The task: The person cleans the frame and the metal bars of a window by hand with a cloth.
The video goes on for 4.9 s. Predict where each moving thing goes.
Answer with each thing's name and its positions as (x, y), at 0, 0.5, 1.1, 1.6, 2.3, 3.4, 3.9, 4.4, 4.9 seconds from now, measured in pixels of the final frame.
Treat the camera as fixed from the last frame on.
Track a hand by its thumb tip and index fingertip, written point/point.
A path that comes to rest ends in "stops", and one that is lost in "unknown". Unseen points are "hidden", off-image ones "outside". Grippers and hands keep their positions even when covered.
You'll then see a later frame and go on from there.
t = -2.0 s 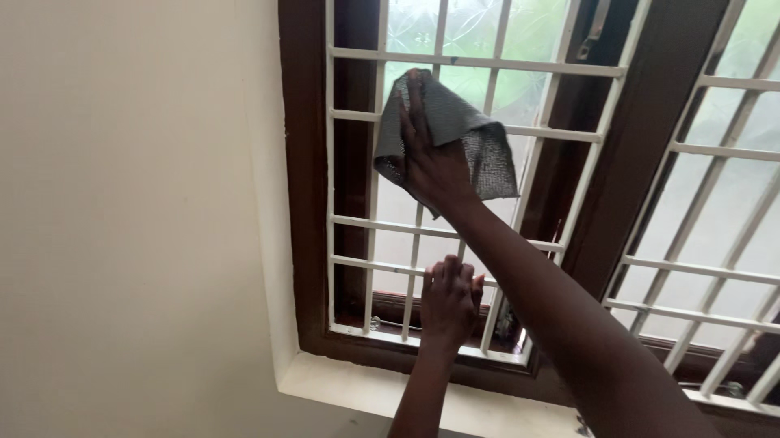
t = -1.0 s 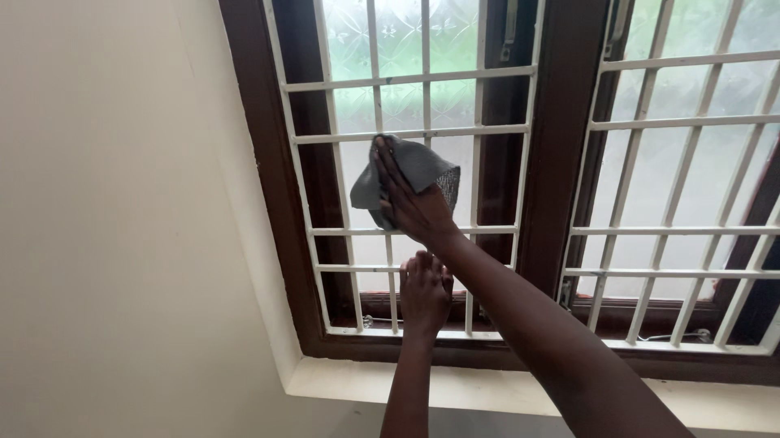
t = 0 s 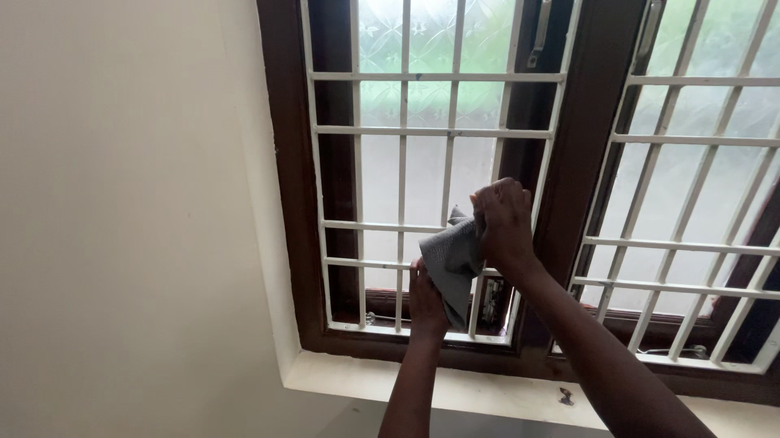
grey cleaning cloth: (453, 258) (461, 304) (467, 260) (421, 261) (334, 260) (433, 255) (581, 310) (674, 411) (602, 362)
left hand: (454, 277)/(445, 256) (453, 273)/(444, 266) (452, 270)/(445, 258) (462, 269)/(449, 253) (469, 264)/(454, 265) (457, 276)/(449, 273) (460, 269)/(449, 267) (458, 263)/(446, 262) (455, 262)/(444, 263)
right hand: (468, 203)/(474, 203) (471, 287)/(464, 274) (477, 231)/(473, 219) (414, 222)/(410, 208) (343, 226)/(336, 219) (465, 256)/(462, 238) (625, 297)/(619, 286) (699, 389)/(703, 386) (573, 368)/(566, 337)

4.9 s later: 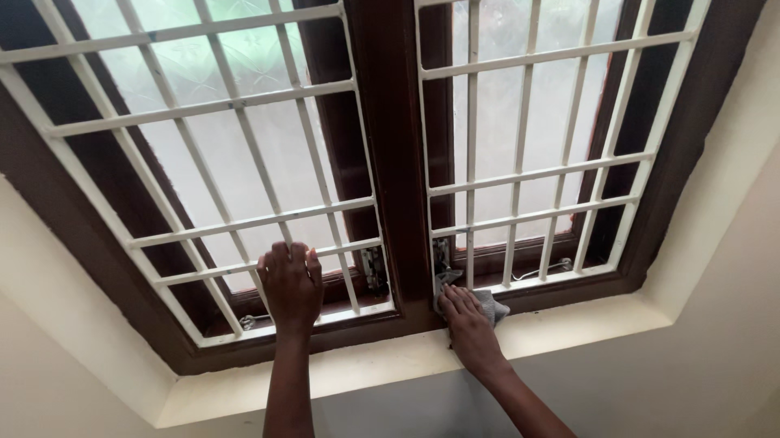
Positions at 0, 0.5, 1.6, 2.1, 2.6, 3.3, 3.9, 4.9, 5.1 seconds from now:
grey cleaning cloth: (478, 307) (519, 295) (551, 302) (553, 275) (593, 272) (596, 287) (569, 241) (527, 247) (529, 256)
right hand: (455, 318)/(445, 291) (524, 294)/(520, 273) (525, 302)/(512, 281) (558, 282)/(547, 265) (606, 275)/(595, 258) (613, 283)/(608, 267) (593, 216)/(588, 222) (553, 219)/(561, 212) (562, 223)/(556, 226)

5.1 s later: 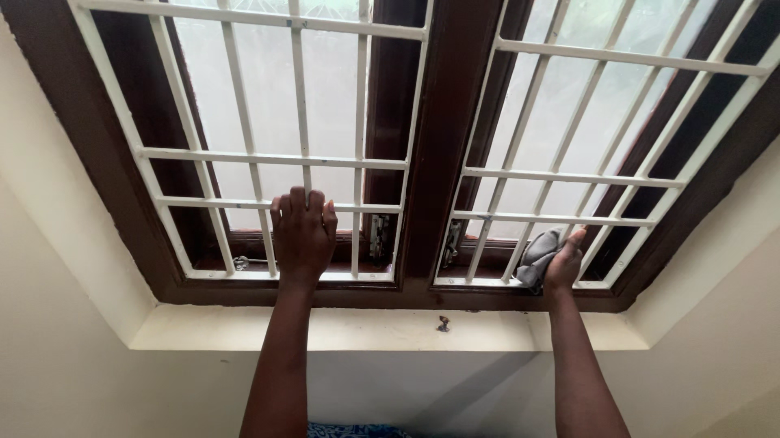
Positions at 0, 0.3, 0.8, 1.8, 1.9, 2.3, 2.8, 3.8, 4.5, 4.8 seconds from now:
grey cleaning cloth: (537, 259) (567, 275) (496, 277) (465, 271) (466, 274) (468, 292) (449, 336) (309, 276) (370, 255) (367, 267)
left hand: (330, 203)/(320, 202) (330, 204)/(319, 202) (332, 205)/(321, 204) (335, 205)/(324, 204) (334, 205)/(323, 205) (335, 212)/(323, 208) (411, 313)/(398, 289) (288, 291)/(298, 265) (360, 235)/(365, 234) (359, 245)/(366, 245)
right hand: (580, 233)/(571, 235) (595, 257)/(574, 254) (533, 245)/(515, 261) (498, 240)/(482, 259) (498, 242)/(481, 261) (484, 271)/(486, 260) (471, 317)/(450, 313) (464, 185)/(476, 176) (463, 175)/(480, 155) (448, 164)/(477, 141)

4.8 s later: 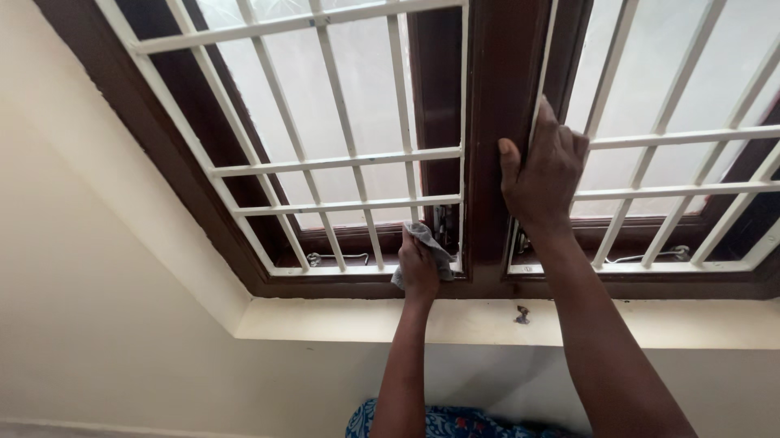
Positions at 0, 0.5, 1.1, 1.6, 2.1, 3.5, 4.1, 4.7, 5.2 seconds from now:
grey cleaning cloth: (427, 253) (367, 257) (390, 264) (327, 283) (348, 256) (262, 286) (202, 155) (205, 215) (258, 218)
left hand: (417, 231)/(425, 230) (346, 258)/(344, 242) (381, 236)/(384, 234) (296, 287)/(303, 266) (344, 244)/(339, 236) (257, 291)/(243, 278) (241, 165)/(217, 142) (244, 224)/(208, 212) (288, 236)/(268, 215)
right hand: (508, 135)/(544, 101) (483, 176)/(518, 144) (400, 207)/(426, 195) (411, 213)/(424, 201) (414, 214)/(426, 200) (417, 218)/(427, 206) (421, 211)/(431, 203) (415, 210)/(427, 205) (417, 217)/(426, 208)

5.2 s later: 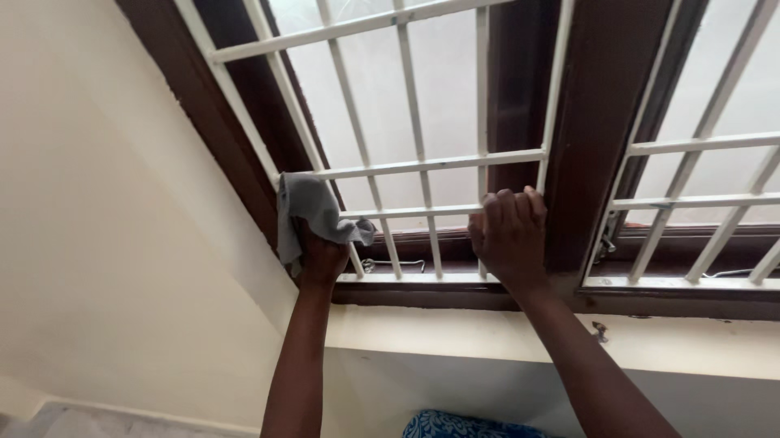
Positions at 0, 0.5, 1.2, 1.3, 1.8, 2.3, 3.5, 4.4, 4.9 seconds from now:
grey cleaning cloth: (313, 217) (410, 176) (362, 185) (330, 187) (277, 176) (303, 239) (359, 241) (384, 249) (402, 269)
left hand: (342, 234)/(323, 213) (451, 199)/(439, 166) (404, 188)/(365, 164) (364, 187)/(323, 165) (321, 182)/(287, 158) (326, 241)/(313, 226) (357, 229)/(354, 221) (383, 244)/(376, 226) (385, 241)/(404, 247)
right hand: (479, 213)/(489, 204) (477, 208)/(491, 201) (482, 233)/(489, 207) (483, 231)/(492, 205) (485, 215)/(499, 199) (484, 206)/(499, 202) (488, 222)/(499, 205) (495, 228)/(503, 212) (495, 230)/(502, 215)

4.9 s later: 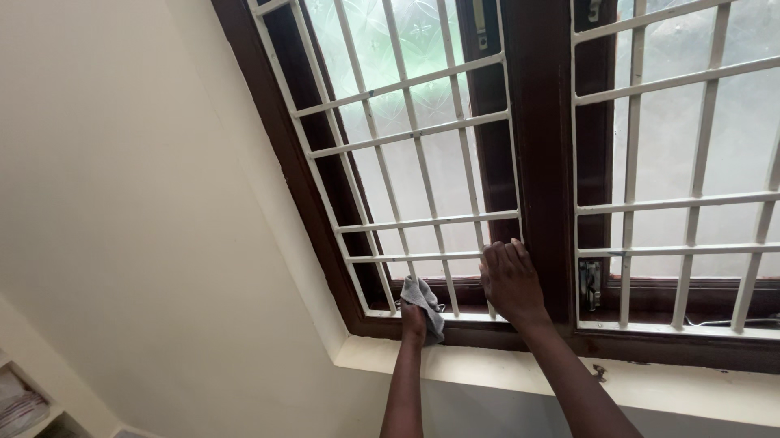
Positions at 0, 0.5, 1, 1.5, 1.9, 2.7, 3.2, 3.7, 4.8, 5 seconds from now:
grey cleaning cloth: (422, 304) (451, 290) (454, 302) (462, 314) (470, 310) (454, 330) (430, 324) (438, 327) (460, 310) (462, 312)
left hand: (408, 280)/(424, 287) (452, 289)/(443, 276) (445, 280)/(455, 284) (492, 321)/(488, 304) (500, 301)/(503, 298) (487, 350)/(473, 331) (465, 331)/(439, 306) (487, 338)/(461, 314) (461, 325)/(442, 301) (463, 332)/(443, 304)
right hand: (484, 267)/(488, 255) (482, 267)/(488, 253) (482, 267)/(487, 253) (479, 270)/(484, 252) (481, 268)/(487, 249) (479, 272)/(485, 249) (488, 327)/(492, 304) (493, 329)/(497, 312) (463, 332)/(468, 308) (466, 337)/(470, 311)

